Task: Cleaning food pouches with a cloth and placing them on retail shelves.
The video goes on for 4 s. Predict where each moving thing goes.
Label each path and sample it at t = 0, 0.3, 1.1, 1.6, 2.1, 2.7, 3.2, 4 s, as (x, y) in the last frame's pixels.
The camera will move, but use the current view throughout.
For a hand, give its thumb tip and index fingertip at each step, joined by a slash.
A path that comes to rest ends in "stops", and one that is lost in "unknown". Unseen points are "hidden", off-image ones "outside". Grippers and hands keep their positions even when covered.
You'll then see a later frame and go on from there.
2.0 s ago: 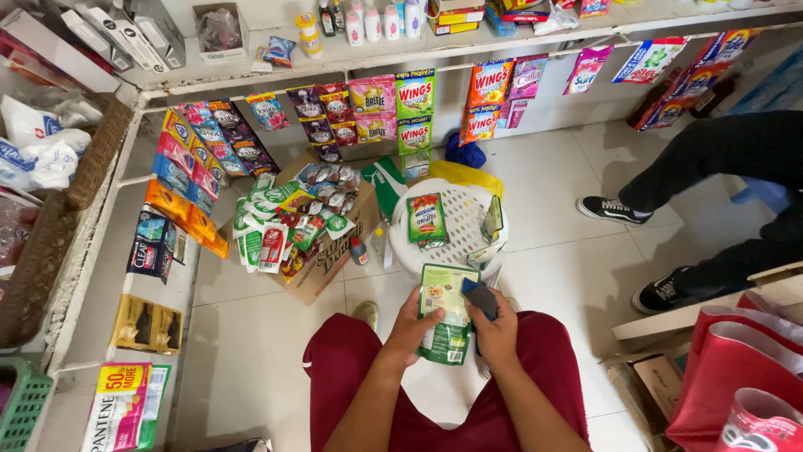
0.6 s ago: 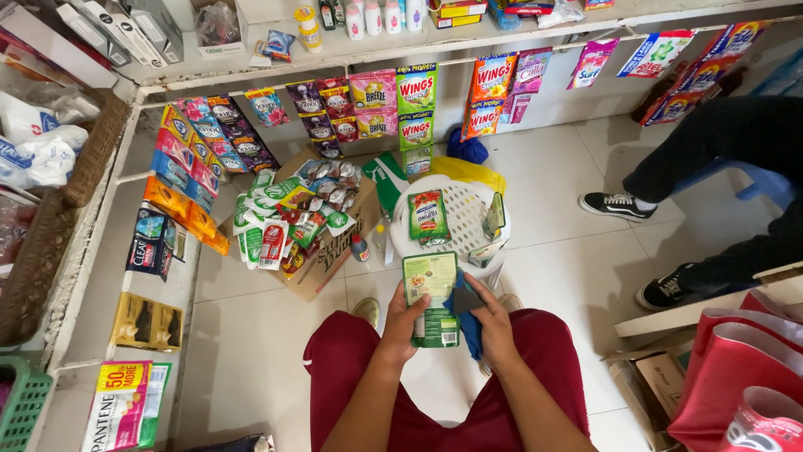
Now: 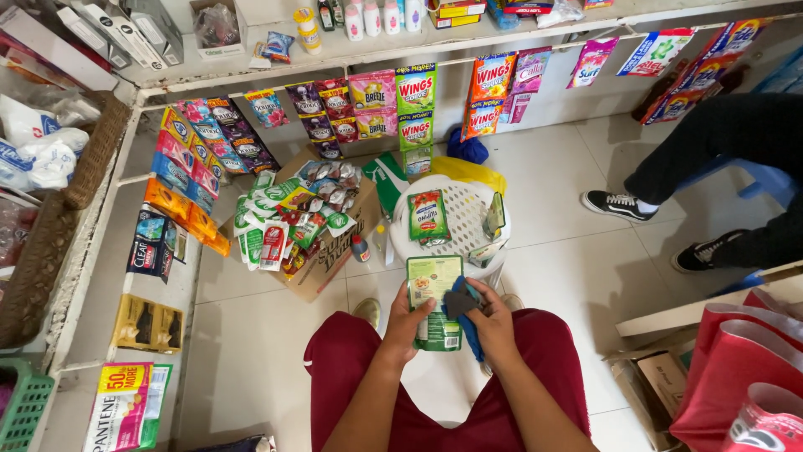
green Del Monte pineapple chunks pouch: (437, 303) (442, 307) (447, 315) (445, 315) (412, 291) (422, 296) (426, 301) (426, 304)
blue and gray cleaning cloth: (464, 309) (468, 308) (478, 308) (479, 305) (453, 328) (460, 326) stops
left hand: (435, 300)/(421, 275) (443, 308)/(428, 278) (454, 322)/(440, 284) (450, 322)/(436, 284) (415, 292)/(394, 271) (424, 297)/(404, 272) (428, 303)/(407, 274) (430, 303)/(412, 276)
right hand: (461, 308)/(469, 279) (469, 304)/(477, 279) (480, 298)/(492, 277) (482, 297)/(491, 274) (445, 317)/(444, 297) (447, 316)/(450, 294) stops

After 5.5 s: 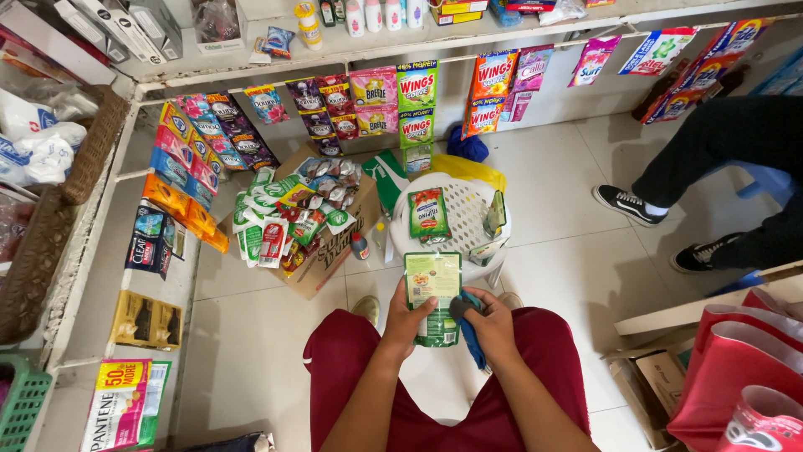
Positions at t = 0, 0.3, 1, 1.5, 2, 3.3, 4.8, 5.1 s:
green Del Monte pineapple chunks pouch: (434, 299) (434, 298) (452, 317) (414, 288) (416, 288) (439, 306) (391, 288) (396, 289)
blue and gray cleaning cloth: (468, 321) (468, 320) (496, 306) (453, 327) (456, 325) (454, 313) (417, 321) (419, 320)
left hand: (438, 300)/(421, 272) (438, 300)/(420, 271) (458, 324)/(448, 285) (418, 290)/(401, 268) (421, 290)/(400, 266) (434, 286)/(455, 301) (368, 280)/(402, 261) (375, 279)/(409, 262)
right hand: (456, 310)/(463, 289) (458, 310)/(465, 289) (495, 291)/(502, 274) (441, 312)/(443, 293) (448, 316)/(445, 293) (457, 300)/(459, 277) (426, 350)/(412, 329) (427, 349)/(412, 326)

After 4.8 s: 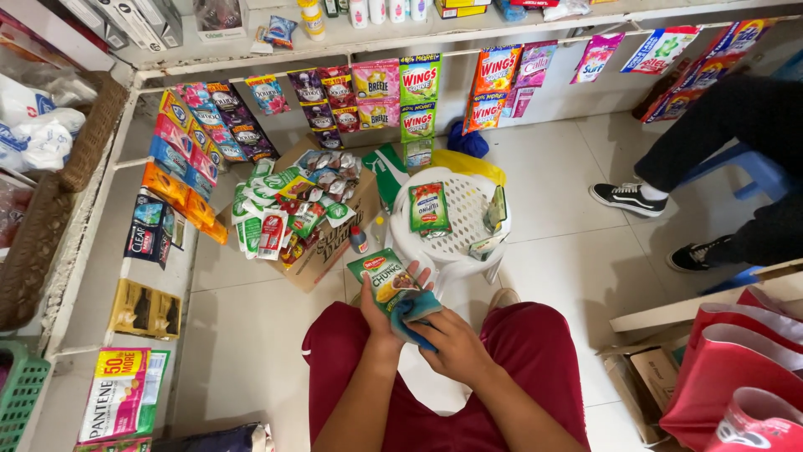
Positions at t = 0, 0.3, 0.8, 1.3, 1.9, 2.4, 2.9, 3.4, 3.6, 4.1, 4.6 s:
green Del Monte pineapple chunks pouch: (388, 284) (393, 284) (392, 282) (392, 279) (393, 280) (437, 295) (451, 313) (418, 281) (415, 280) (433, 291) (441, 300)
blue and gray cleaning cloth: (414, 316) (416, 316) (418, 314) (421, 319) (432, 324) (453, 302) (456, 285) (418, 287) (417, 286) (439, 298) (466, 295)
left hand: (365, 275)/(399, 257) (371, 274)/(405, 257) (370, 274)/(403, 254) (369, 270)/(407, 254) (371, 272)/(404, 253) (421, 288)/(446, 289) (439, 291)/(467, 302) (400, 273)/(424, 260) (394, 270)/(422, 256) (415, 281)/(439, 271) (423, 287)/(448, 292)
right hand: (424, 345)/(409, 325) (424, 345)/(409, 322) (427, 340)/(416, 322) (429, 341)/(412, 319) (434, 337)/(423, 325) (454, 308)/(450, 298) (458, 297)/(455, 273) (454, 325)/(425, 304) (454, 325)/(430, 306) (440, 314)/(438, 294) (459, 302)/(461, 282)

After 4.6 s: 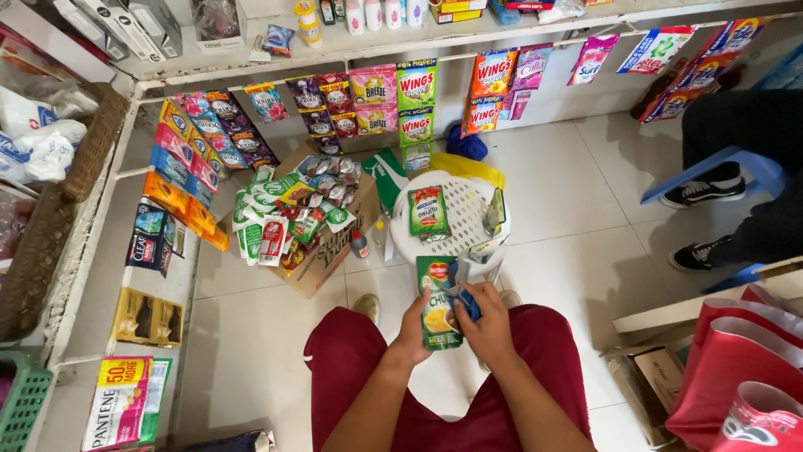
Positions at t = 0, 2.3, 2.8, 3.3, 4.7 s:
green Del Monte pineapple chunks pouch: (439, 303) (155, 412) hidden hidden hidden
left hand: (421, 289)/(446, 294) (144, 451)/(142, 424) unknown

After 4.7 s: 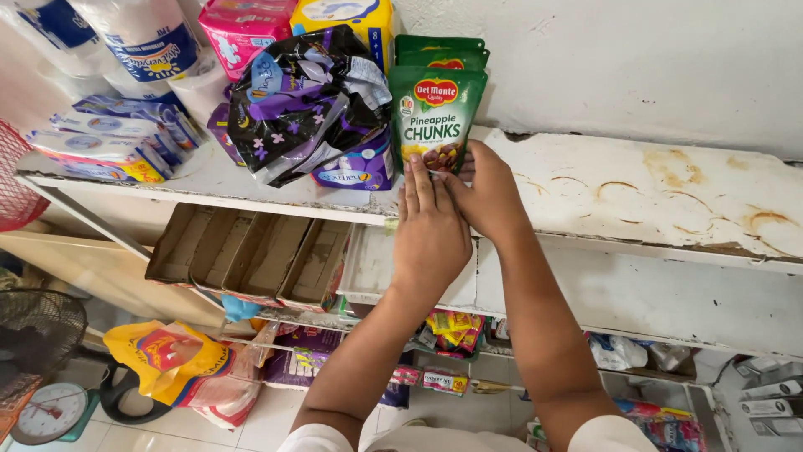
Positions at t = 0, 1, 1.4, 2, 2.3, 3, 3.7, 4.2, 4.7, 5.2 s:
left hand: (457, 212)/(435, 172) outside outside outside outside outside outside outside outside outside
right hand: (440, 178)/(454, 149) outside outside outside outside outside outside outside outside outside

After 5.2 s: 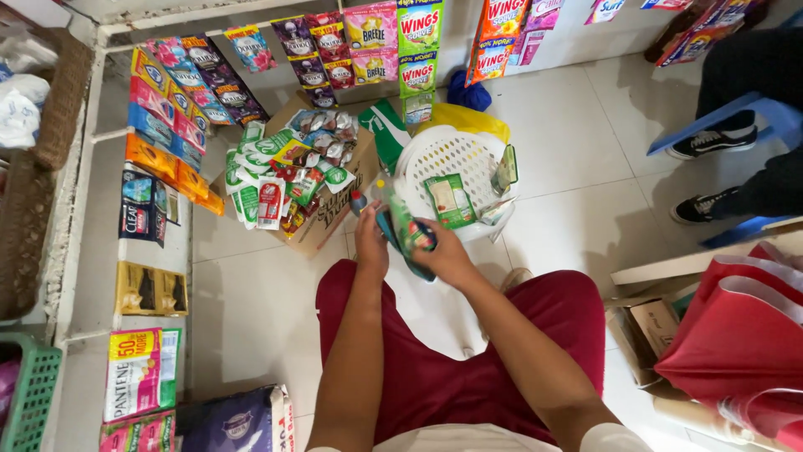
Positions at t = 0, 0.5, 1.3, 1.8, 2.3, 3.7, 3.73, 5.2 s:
blue and gray cleaning cloth: (408, 249) (426, 295) (437, 279) (461, 280) (499, 300) (492, 327) (491, 328) (478, 344)
green and red Del Monte Original sauce pouch: (404, 223) (371, 262) (425, 269) (441, 285) (434, 295) (466, 286) (468, 279) (460, 282)
left hand: (374, 208)/(382, 201) (367, 236)/(380, 230) (412, 249)/(421, 254) (440, 268)/(444, 262) (452, 283)/(445, 270) (445, 285)/(442, 277) (444, 283)/(440, 275) (438, 280)/(430, 268)
right hand: (415, 256)/(417, 222) (436, 293)/(441, 257) (423, 294)/(423, 272) (461, 267)/(465, 256) (496, 259)/(489, 261) (495, 253)/(489, 257) (495, 254)/(489, 258) (487, 260)/(479, 268)

